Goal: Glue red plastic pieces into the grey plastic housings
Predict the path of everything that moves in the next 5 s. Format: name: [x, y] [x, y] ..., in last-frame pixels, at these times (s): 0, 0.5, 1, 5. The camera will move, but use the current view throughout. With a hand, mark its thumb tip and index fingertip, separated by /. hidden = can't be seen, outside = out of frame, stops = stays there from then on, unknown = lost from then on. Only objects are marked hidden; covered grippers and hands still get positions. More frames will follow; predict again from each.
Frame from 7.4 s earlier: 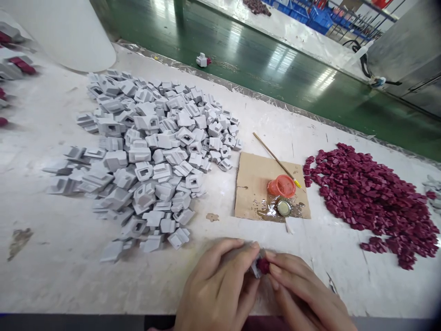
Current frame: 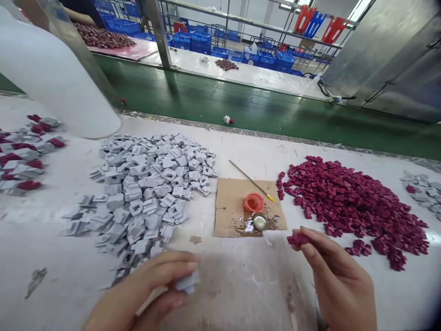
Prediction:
grey plastic housing: [187, 280] hidden hidden [215, 121]
red plastic piece: [298, 240] [264, 223] [264, 222] [219, 117]
right hand: [301, 244]/[299, 232] [273, 227]/[262, 224] stops

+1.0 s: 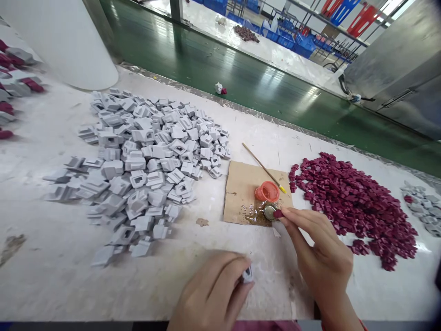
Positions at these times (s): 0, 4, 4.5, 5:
red plastic piece: [278, 213] [248, 85] stops
red plastic piece: hidden [277, 216] [275, 215] [271, 267]
right hand: [286, 223]/[283, 217] [287, 222]/[280, 216] [284, 222]/[278, 216] [283, 272]/[280, 265]

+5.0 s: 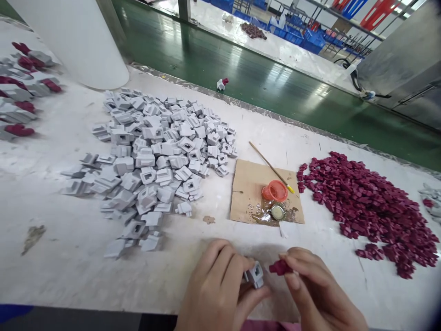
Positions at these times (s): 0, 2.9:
grey plastic housing: [255, 274] [266, 86]
red plastic piece: [279, 268] [272, 87]
right hand: [292, 274]/[289, 266] [338, 269]/[332, 252]

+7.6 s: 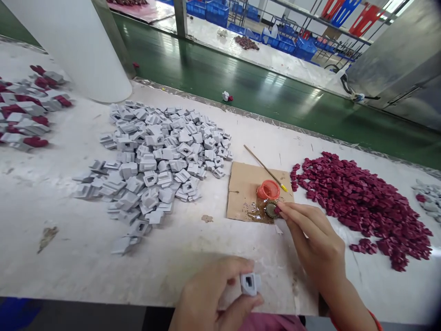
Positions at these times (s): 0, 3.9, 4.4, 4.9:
grey plastic housing: [249, 283] [243, 95] stops
red plastic piece: [278, 210] [248, 98] stops
red plastic piece: hidden [297, 260] [300, 249] [281, 216]
right hand: [289, 216]/[279, 206] [329, 269]/[316, 252] [311, 254]/[309, 237] [292, 220]/[282, 210]

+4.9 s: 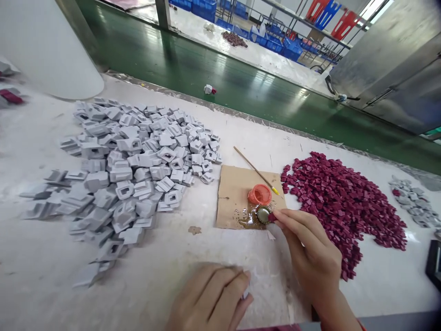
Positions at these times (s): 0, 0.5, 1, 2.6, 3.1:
grey plastic housing: [246, 290] [244, 287] [241, 286] [248, 105] [248, 105]
red plastic piece: [272, 217] [271, 215] [263, 282] [252, 106] [252, 106]
left hand: [244, 291]/[248, 280] [246, 288]/[248, 277] [245, 285]/[241, 285] [256, 130]/[251, 120] [194, 239]/[203, 231]
right hand: [284, 225]/[274, 217] [279, 223]/[266, 216] [265, 281]/[260, 278] unknown

